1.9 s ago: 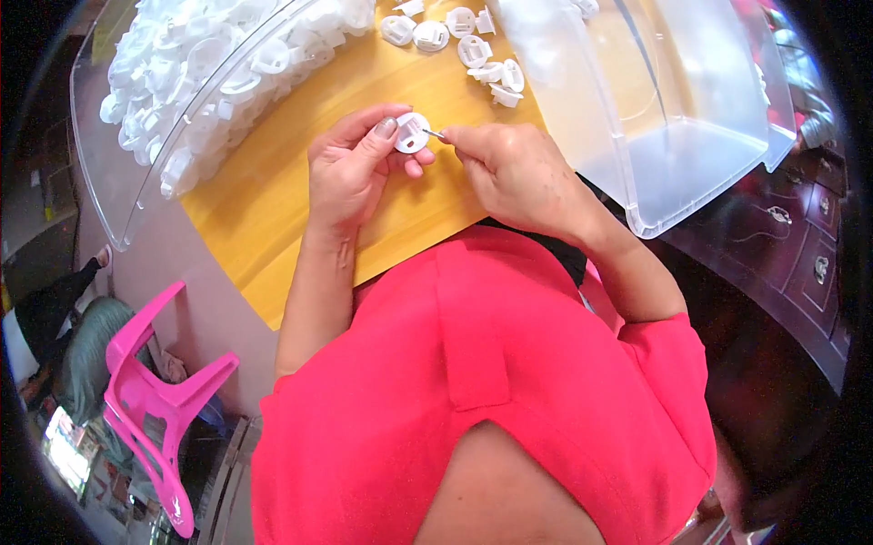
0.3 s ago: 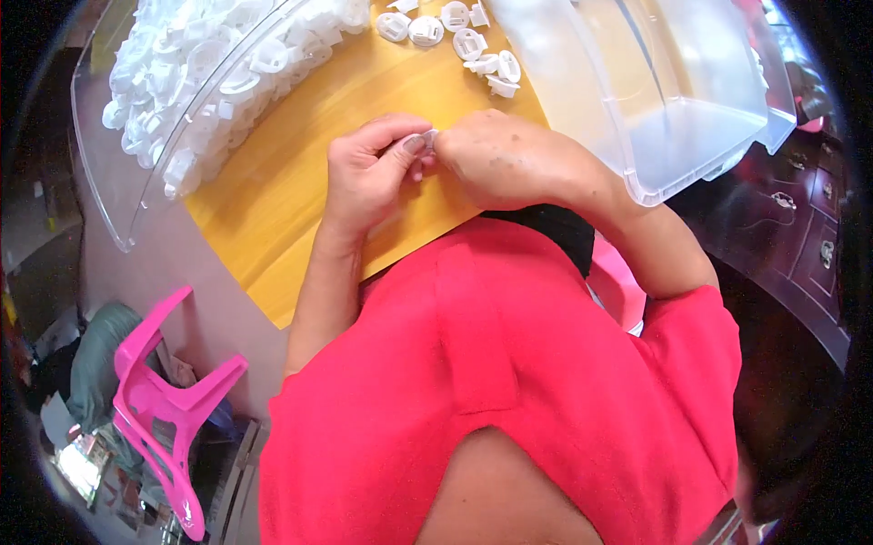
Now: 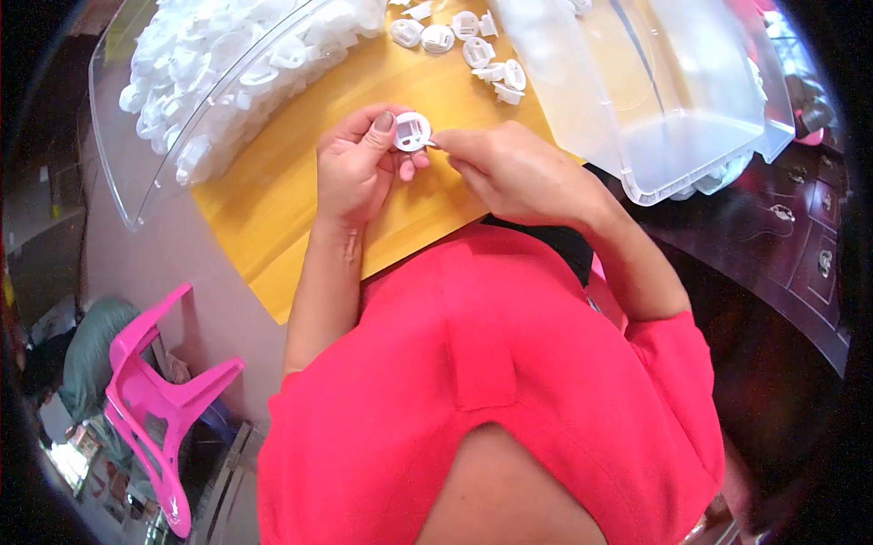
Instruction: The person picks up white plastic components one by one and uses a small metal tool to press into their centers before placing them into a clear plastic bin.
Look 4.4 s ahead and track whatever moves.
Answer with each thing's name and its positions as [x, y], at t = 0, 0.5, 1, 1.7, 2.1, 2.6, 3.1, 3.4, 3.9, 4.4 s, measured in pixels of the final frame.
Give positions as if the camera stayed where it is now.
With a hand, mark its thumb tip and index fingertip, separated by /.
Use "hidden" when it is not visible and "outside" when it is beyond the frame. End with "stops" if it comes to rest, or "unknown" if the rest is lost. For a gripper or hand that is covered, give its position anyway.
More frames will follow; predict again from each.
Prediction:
small metal tool: [435, 144] [444, 137] [416, 148] [397, 163] [392, 161] [393, 165] [425, 146] [440, 169] [443, 154] [434, 141]
round white plastic component: [412, 131] [406, 136] [402, 141] [389, 152] [382, 149] [386, 150] [389, 138] [415, 155] [421, 144] [420, 138]
left hand: [385, 118]/[409, 113] [377, 117]/[406, 118] [378, 114]/[405, 117] [339, 104]/[394, 141] [328, 107]/[384, 136] [335, 103]/[386, 141] [354, 99]/[389, 120] [385, 134]/[410, 135] [395, 137]/[417, 125] [400, 137]/[413, 121]
right hand: [473, 170]/[451, 155] [477, 179]/[463, 144] [455, 180]/[451, 162] [424, 201]/[423, 187] [425, 200]/[423, 186] [426, 204]/[425, 191] [455, 188]/[454, 177] [473, 202]/[476, 196] [475, 189]/[474, 174] [462, 164]/[459, 162]

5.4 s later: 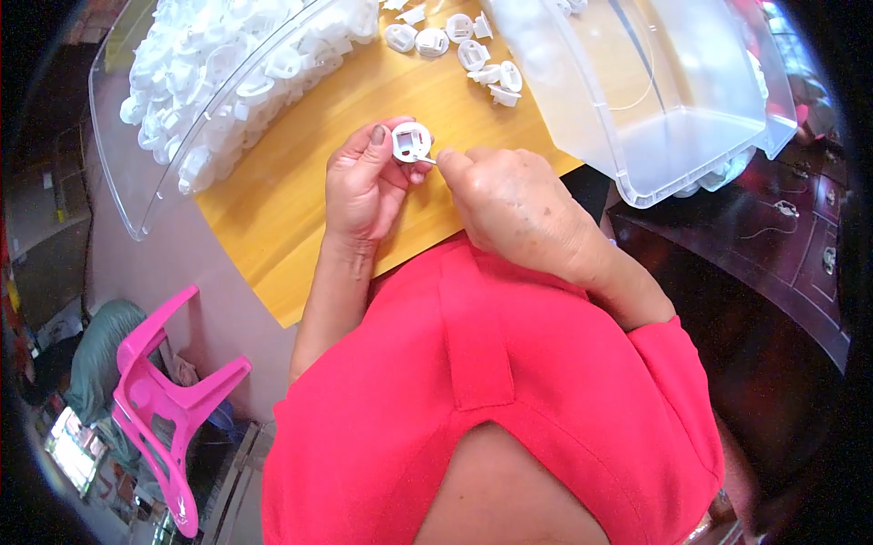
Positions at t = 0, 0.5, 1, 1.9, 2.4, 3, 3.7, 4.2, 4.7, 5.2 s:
small metal tool: [431, 161] [448, 143] [508, 84] [450, 107] [424, 117] [434, 115] [440, 126] [424, 167] stops
round white plastic component: [411, 142] [246, 130] hidden hidden hidden hidden hidden hidden hidden hidden
round white plastic component: [510, 76] [510, 76] [510, 71] [450, 131] [411, 154] [410, 163] [399, 158] stops
left hand: [380, 129]/[409, 123] [220, 168]/[210, 123] [458, 111]/[469, 82] [432, 158]/[445, 142] [390, 161]/[398, 137] [409, 182]/[408, 141] [400, 166]/[401, 133] [381, 159]/[391, 135] [390, 166]/[400, 131] [389, 168]/[398, 138]
right hand: [469, 189]/[472, 179] [478, 181]/[480, 173] [505, 122]/[529, 70] [447, 130]/[429, 132] [421, 147]/[411, 129] [429, 150]/[425, 131] [458, 154]/[441, 122] [463, 188]/[434, 164] [458, 189]/[426, 156] [441, 176]/[416, 170]

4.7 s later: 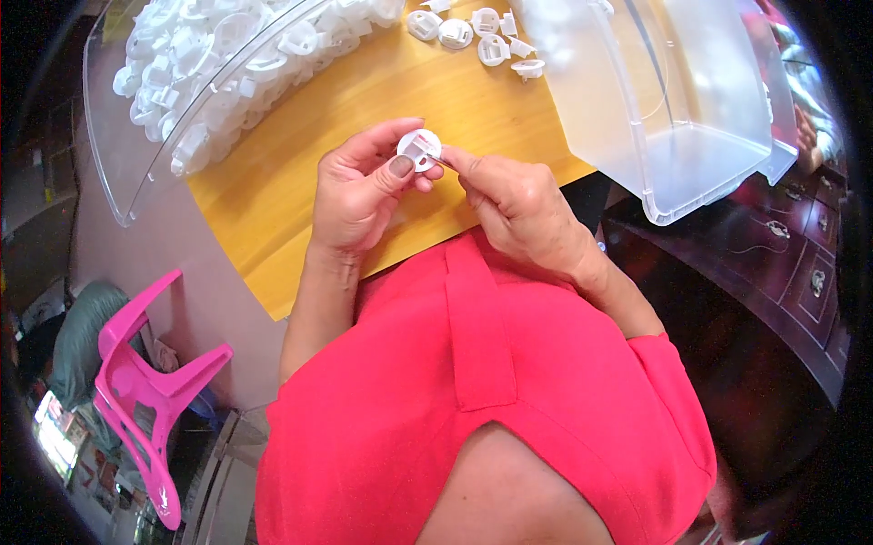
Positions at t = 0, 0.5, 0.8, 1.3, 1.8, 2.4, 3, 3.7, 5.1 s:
left hand: [407, 160]/[419, 124] [404, 162]/[415, 131] [404, 155]/[410, 122] [407, 158]/[415, 123] [416, 165]/[422, 133] [422, 170]/[429, 141] [412, 166]/[420, 131] [417, 166]/[418, 130] [419, 163]/[408, 117]
right hand: [474, 190]/[446, 153] [458, 175]/[430, 166] [469, 173]/[443, 148] [468, 180]/[446, 144] [469, 183]/[448, 148] [471, 189]/[463, 165] [482, 193]/[467, 166] [460, 183]/[451, 172] [447, 177]/[436, 168]

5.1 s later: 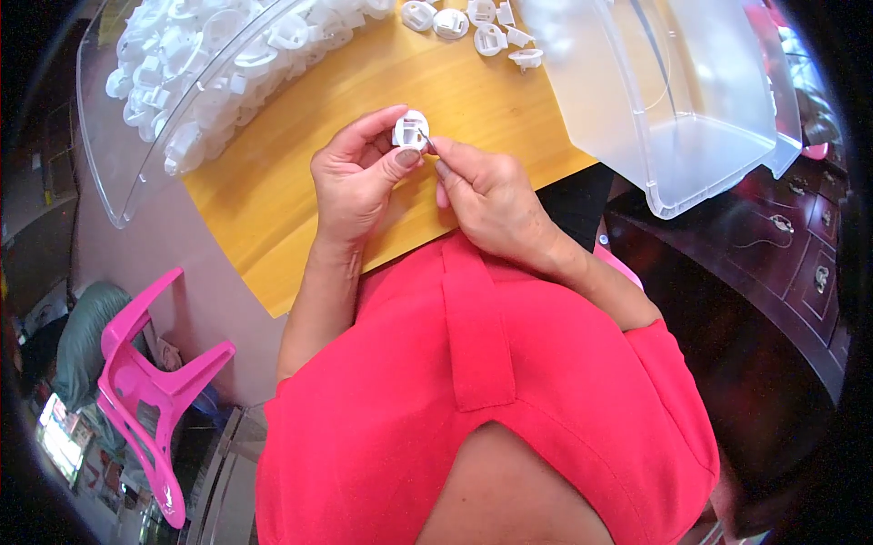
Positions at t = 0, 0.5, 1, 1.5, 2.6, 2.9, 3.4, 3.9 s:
small metal tool: [430, 143] [428, 144] [434, 149] [436, 149] [426, 154] [430, 159] [428, 144] [450, 160]
round white plastic component: [411, 131] [413, 133] [427, 136] [425, 140] [419, 145] [424, 152] [405, 136] hidden
left hand: [414, 156]/[402, 110] [418, 156]/[409, 115] [426, 152]/[428, 128] [421, 152]/[426, 129] [405, 139]/[418, 123] [411, 146]/[424, 134] [384, 132]/[405, 118] [138, 96]/[92, 71]
right hand: [443, 170]/[432, 161] [448, 180]/[444, 160] [465, 178]/[468, 157] [473, 177]/[466, 148] [471, 186]/[463, 168] [475, 183]/[467, 166] [468, 177]/[466, 166] [481, 184]/[475, 173]

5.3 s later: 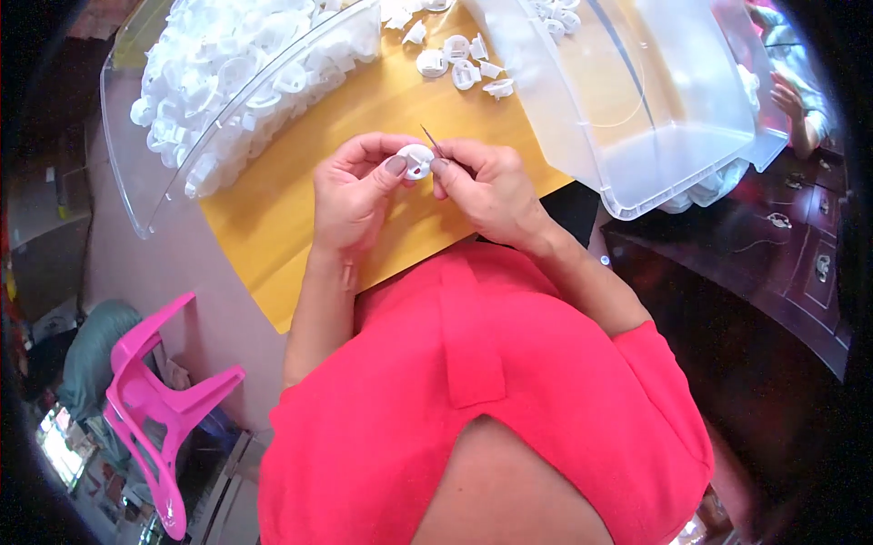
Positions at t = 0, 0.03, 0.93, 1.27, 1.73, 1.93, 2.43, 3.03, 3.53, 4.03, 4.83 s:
small metal tool: [434, 142] [433, 142] [423, 172] [423, 170] [426, 165] [434, 157] stops
round white plastic component: [416, 161] [415, 161] [408, 163] [407, 161] [408, 160] [407, 152] [410, 153] [413, 155] [417, 162] [409, 155] [404, 149]
right hand: [438, 166]/[432, 171] [437, 165]/[431, 171] [460, 193]/[426, 166] [449, 188]/[421, 165] [441, 179]/[418, 170] [446, 173]/[426, 155] [453, 178]/[434, 157] [450, 183]/[444, 168] [459, 182]/[441, 175] [462, 188]/[456, 171] [439, 180]/[425, 191]

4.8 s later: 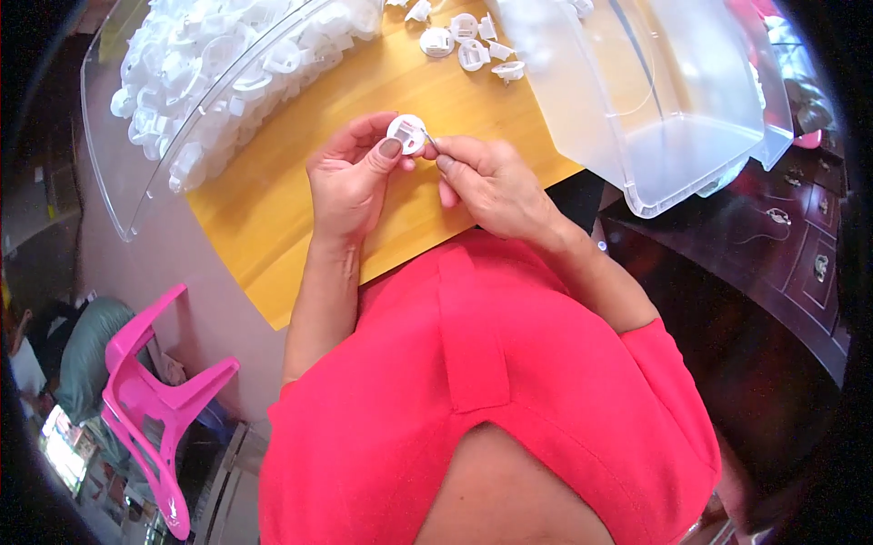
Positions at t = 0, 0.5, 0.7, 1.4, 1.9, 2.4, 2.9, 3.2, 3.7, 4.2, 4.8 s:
small metal tool: [434, 143] [429, 147] [428, 147] [429, 152] [426, 145] [425, 148] [426, 158] [430, 161] [432, 153] [427, 160] [432, 150]
round white plastic component: [406, 134] [410, 133] [407, 132] [418, 142] [414, 137] [416, 139] [425, 148] [429, 151] [416, 148] [420, 151] [413, 145]
left hand: [397, 144]/[398, 120] [409, 147]/[399, 119] [407, 146]/[399, 117] [414, 153]/[410, 136] [393, 134]/[407, 121] [400, 133]/[412, 121] [414, 141]/[421, 135] [420, 146]/[425, 138] [391, 135]/[412, 129] [403, 139]/[415, 134] [389, 132]/[409, 128]
right hand: [445, 168]/[429, 180] [436, 168]/[420, 171] [432, 170]/[413, 169] [456, 181]/[458, 172] [454, 180]/[455, 165] [454, 177]/[460, 167] [456, 177]/[461, 167] [460, 183]/[460, 169] [469, 179]/[474, 168] [467, 178]/[466, 166] [476, 182]/[465, 166]

